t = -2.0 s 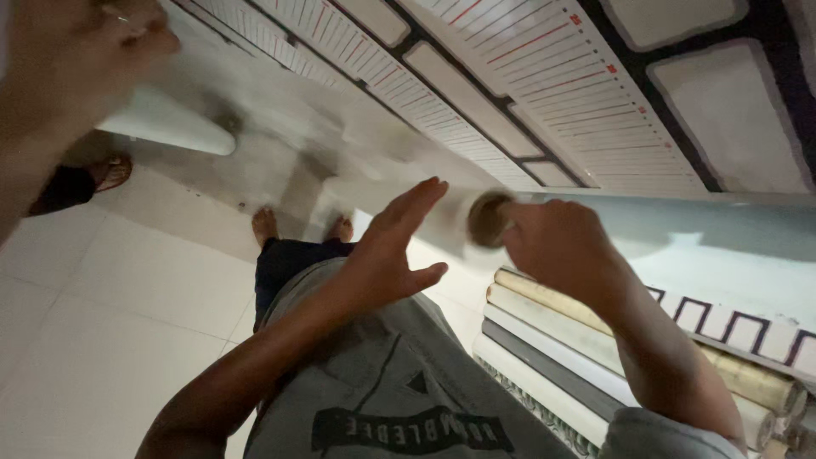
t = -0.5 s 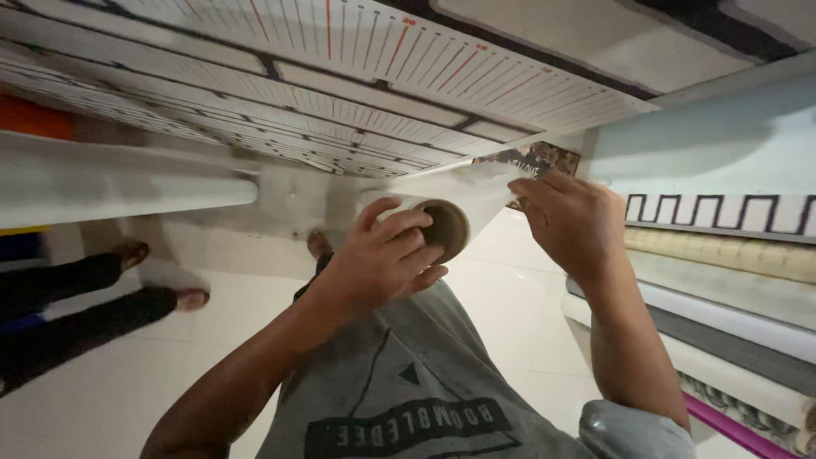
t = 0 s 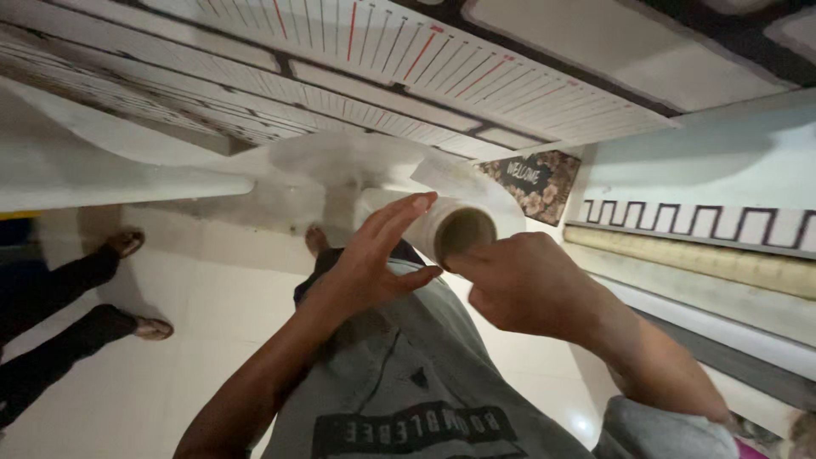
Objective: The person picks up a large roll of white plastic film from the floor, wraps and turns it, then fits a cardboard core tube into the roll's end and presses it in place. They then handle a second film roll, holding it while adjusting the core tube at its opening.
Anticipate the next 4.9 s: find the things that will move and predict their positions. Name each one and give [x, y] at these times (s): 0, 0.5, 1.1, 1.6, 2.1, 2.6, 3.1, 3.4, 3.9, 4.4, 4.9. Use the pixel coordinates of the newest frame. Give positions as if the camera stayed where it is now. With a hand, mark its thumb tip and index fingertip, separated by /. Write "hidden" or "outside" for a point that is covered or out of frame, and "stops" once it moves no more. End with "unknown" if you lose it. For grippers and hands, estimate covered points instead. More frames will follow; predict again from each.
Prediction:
thinner roll of translucent plastic film with pale core: [433, 226] [418, 223] [418, 221] [414, 220] [428, 230] [452, 223] [523, 196] [543, 181] [549, 169] [551, 187] [545, 193]
large white plastic film roll with brown cardboard core: [89, 172] [89, 172] [89, 172] [89, 172] [89, 172] [89, 172] [89, 172] [89, 172] [89, 172] [200, 160] [160, 169]
left hand: [436, 271]/[422, 198] [422, 282]/[411, 205] [167, 216]/[114, 172] [445, 278]/[446, 272] [476, 278]/[487, 268] [516, 270]/[522, 261] [484, 159]/[488, 144] [491, 168]/[496, 153] [191, 205]/[165, 175] [132, 162]/[81, 151] [109, 166]/[48, 121]
right hand: [484, 269]/[468, 261] [475, 252]/[467, 230] [494, 254]/[484, 244] [500, 236]/[520, 215] [502, 188]/[502, 182] [521, 230]/[524, 233] [594, 193]/[588, 183] [604, 176]/[609, 166] [623, 157]/[622, 151] [629, 175]/[626, 170] [634, 185]/[630, 180]

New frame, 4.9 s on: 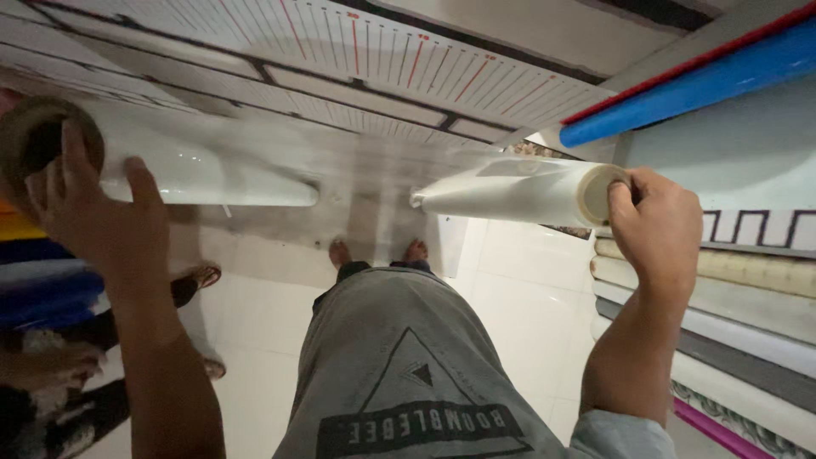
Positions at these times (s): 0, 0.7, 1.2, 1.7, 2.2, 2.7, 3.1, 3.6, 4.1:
thinner roll of translucent plastic film with pale core: [529, 193] [517, 183] [519, 188] [514, 201] [531, 193] [558, 193] [542, 193] [566, 192] [561, 206]
large white plastic film roll with brown cardboard core: [166, 170] [159, 157] [192, 153] [228, 161] [266, 180] [295, 184] [305, 178] [381, 181] [367, 180]
left hand: [126, 167]/[77, 128] [136, 175]/[87, 142] [157, 174]/[127, 153] [202, 194]/[176, 156] [242, 224]/[221, 180] [280, 231]/[265, 188] [307, 211]/[273, 195] [379, 242]/[361, 204] [369, 220]/[349, 187]
right hand: [618, 181]/[616, 178] [617, 170]/[613, 175] [626, 185]/[624, 177] [605, 192]/[604, 188] [608, 184]/[609, 177] [634, 178]/[633, 179] [614, 185]/[614, 180] [652, 189]/[658, 193] [643, 204]/[642, 201]

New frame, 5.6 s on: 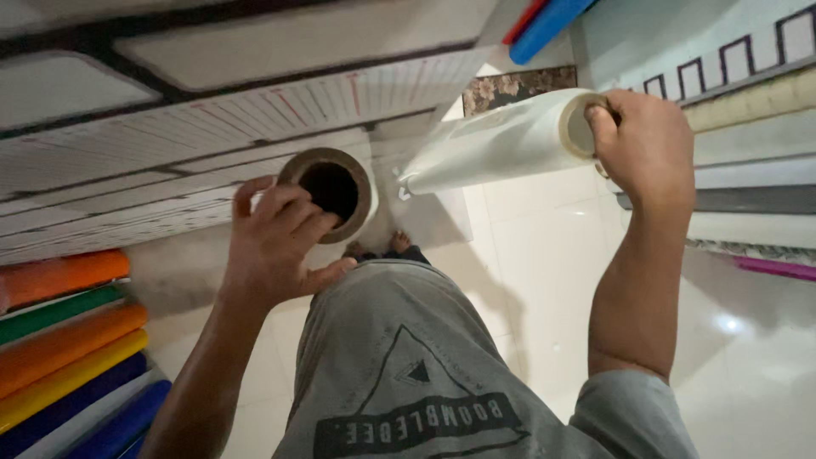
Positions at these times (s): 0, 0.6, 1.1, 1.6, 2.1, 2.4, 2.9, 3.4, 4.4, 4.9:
thinner roll of translucent plastic film with pale core: [510, 144] [507, 153] [505, 160] [508, 161] [516, 154] [523, 153] [524, 157] [524, 151] [528, 140] [528, 142]
large white plastic film roll with brown cardboard core: [338, 194] [321, 208] [316, 199] [332, 203] [345, 192] [351, 198] [360, 200] stops
left hand: [357, 258]/[335, 227] [334, 268]/[323, 229] [329, 270]/[313, 218] [344, 251]/[324, 221] [340, 239]/[316, 221] [339, 240]/[319, 223] [341, 235]/[317, 220] [341, 241]/[325, 215] [356, 239]/[337, 214] [356, 245]/[339, 218]
right hand: [594, 109]/[595, 115] [600, 117]/[602, 118] [588, 129]/[599, 134] [592, 131]/[599, 137] [605, 120]/[612, 126] [604, 118]/[613, 125] [600, 120]/[603, 127] [589, 119]/[597, 121] [607, 96]/[607, 96] [606, 105]/[602, 98]

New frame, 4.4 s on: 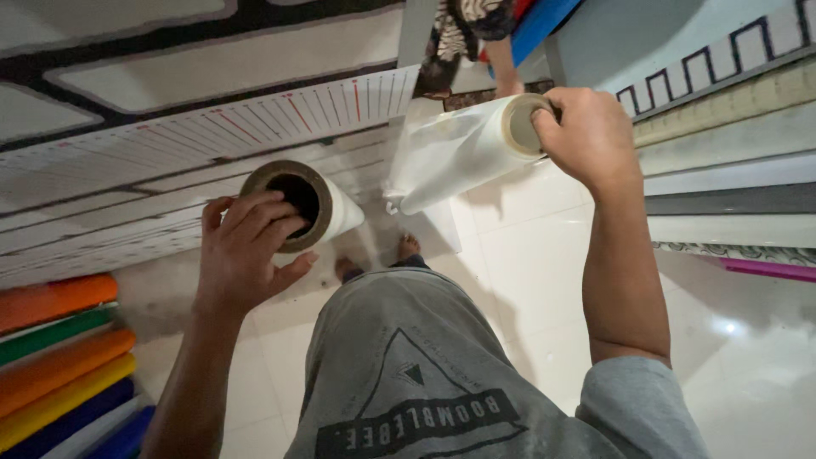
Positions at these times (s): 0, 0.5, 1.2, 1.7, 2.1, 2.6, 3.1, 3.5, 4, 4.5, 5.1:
thinner roll of translucent plastic film with pale core: [474, 153] [474, 155] [468, 157] [469, 156] [469, 154] [468, 164] [472, 162] [467, 165] [467, 171] [466, 167] [465, 164]
large white plastic film roll with brown cardboard core: [316, 207] [316, 210] [324, 200] [327, 203] [330, 200] [333, 202] [335, 201] [335, 202] [331, 202] stops
left hand: [315, 250]/[297, 227] [315, 255]/[298, 231] [331, 231]/[302, 222] [315, 251]/[300, 224] [322, 246]/[304, 226] [325, 250]/[312, 221] [332, 241]/[313, 226] [336, 236]/[316, 219] [336, 243]/[314, 221] [344, 235]/[318, 225] [386, 275]/[369, 265]
right hand: [538, 111]/[541, 111] [536, 120]/[536, 114] [525, 116]/[524, 114] [522, 112]/[526, 113] [521, 109]/[524, 109] [516, 128]/[520, 126] [513, 123]/[510, 117] stops

